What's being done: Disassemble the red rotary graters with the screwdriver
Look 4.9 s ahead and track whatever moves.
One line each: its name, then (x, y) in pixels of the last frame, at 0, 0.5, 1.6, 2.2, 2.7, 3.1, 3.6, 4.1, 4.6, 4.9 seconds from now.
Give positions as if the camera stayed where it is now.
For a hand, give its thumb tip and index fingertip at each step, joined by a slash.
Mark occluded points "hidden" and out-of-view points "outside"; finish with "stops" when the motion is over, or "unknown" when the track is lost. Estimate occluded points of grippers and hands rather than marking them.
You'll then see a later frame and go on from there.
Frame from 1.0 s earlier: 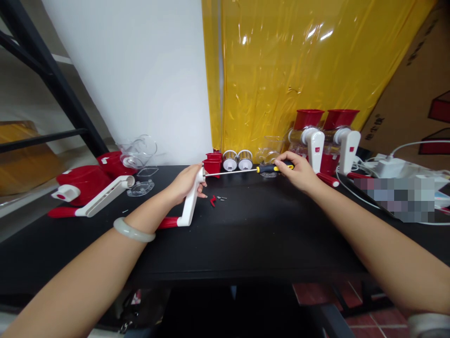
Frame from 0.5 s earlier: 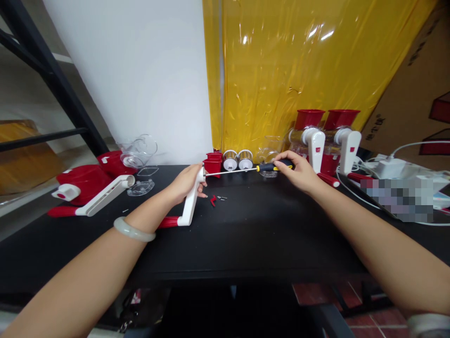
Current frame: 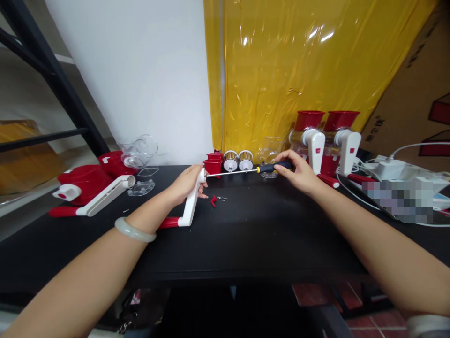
right hand: (273, 167)/(277, 162) (271, 163)/(274, 178) (276, 162)/(280, 175) (275, 161)/(278, 171) (274, 164)/(275, 167) (274, 165)/(275, 166) (275, 161)/(277, 164) (274, 162)/(277, 175) (276, 163)/(280, 173) (277, 163)/(279, 170)

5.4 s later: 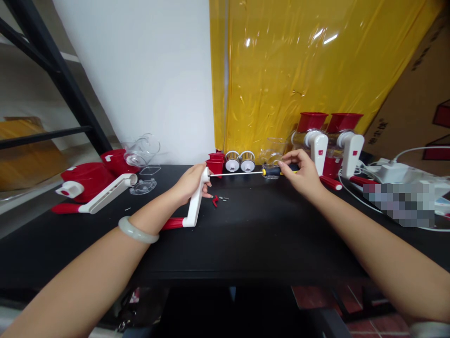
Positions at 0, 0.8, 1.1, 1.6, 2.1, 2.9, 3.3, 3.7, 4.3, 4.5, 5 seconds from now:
black and yellow screwdriver: (262, 172) (261, 177) (261, 176) (262, 173) (262, 173) (261, 179) (261, 178) (263, 175) (262, 178) stops
right hand: (278, 164)/(285, 160) (273, 165)/(276, 178) (275, 165)/(278, 178) (277, 165)/(280, 172) (276, 166)/(282, 166) (273, 164)/(275, 183) (272, 167)/(280, 185) (276, 165)/(285, 180) (272, 170)/(280, 182) (275, 172)/(275, 185) (273, 171)/(278, 189)

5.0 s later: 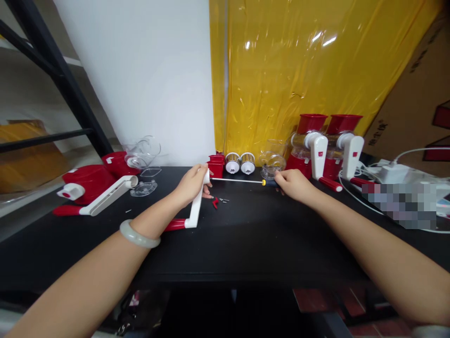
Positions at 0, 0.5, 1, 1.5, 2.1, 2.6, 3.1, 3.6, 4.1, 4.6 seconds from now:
right hand: (273, 173)/(278, 191) (278, 169)/(287, 182) (276, 177)/(274, 186) (274, 183)/(278, 194) (277, 174)/(285, 185) (272, 177)/(279, 187) (271, 175)/(282, 198) (275, 171)/(280, 184) (274, 166)/(280, 180) (278, 162)/(278, 180)

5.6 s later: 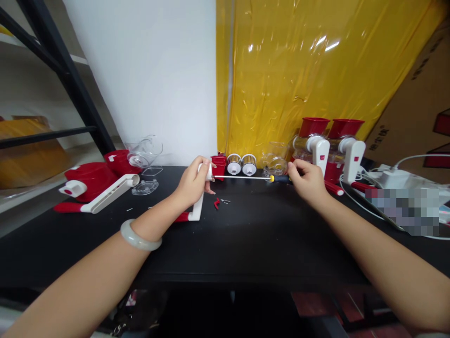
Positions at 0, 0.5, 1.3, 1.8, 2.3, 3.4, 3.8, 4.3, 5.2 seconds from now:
black and yellow screwdriver: (270, 178) (271, 177) (270, 177) (267, 179) (268, 177) (267, 171) (270, 170) (262, 167) (265, 170)
right hand: (288, 166)/(291, 178) (292, 168)/(296, 177) (296, 155)/(290, 166) (284, 164)/(284, 175) (289, 167)/(289, 173) (292, 159)/(294, 163) (298, 157)/(302, 160) (283, 165)/(292, 159) (290, 158)/(289, 165)

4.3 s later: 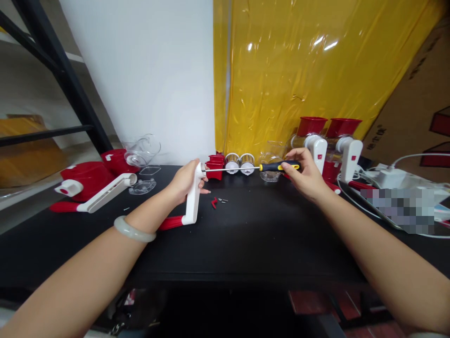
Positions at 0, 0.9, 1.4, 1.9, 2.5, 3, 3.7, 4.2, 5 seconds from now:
black and yellow screwdriver: (259, 167) (263, 169) (264, 168) (270, 169) (273, 171) (274, 173) (273, 173) (262, 175) (261, 168)
right hand: (280, 165)/(289, 159) (286, 157)/(287, 164) (288, 162)/(294, 154) (302, 155)/(303, 156) (314, 166)/(316, 158) (321, 167)/(316, 161) (319, 166)/(318, 161) (279, 161)/(284, 180) (281, 163)/(283, 163)

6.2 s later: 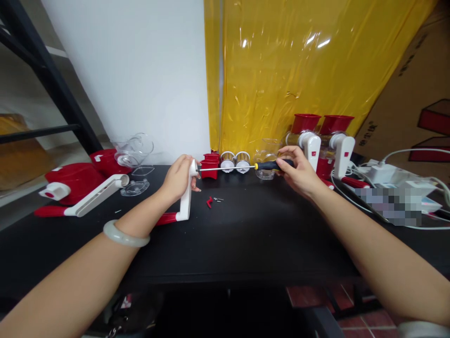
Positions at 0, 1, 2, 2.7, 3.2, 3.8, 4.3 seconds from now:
right hand: (277, 161)/(282, 154) (279, 159)/(281, 155) (285, 153)/(280, 161) (292, 151)/(283, 158) (280, 163)/(288, 149) (282, 162)/(289, 152) (284, 159)/(289, 150)

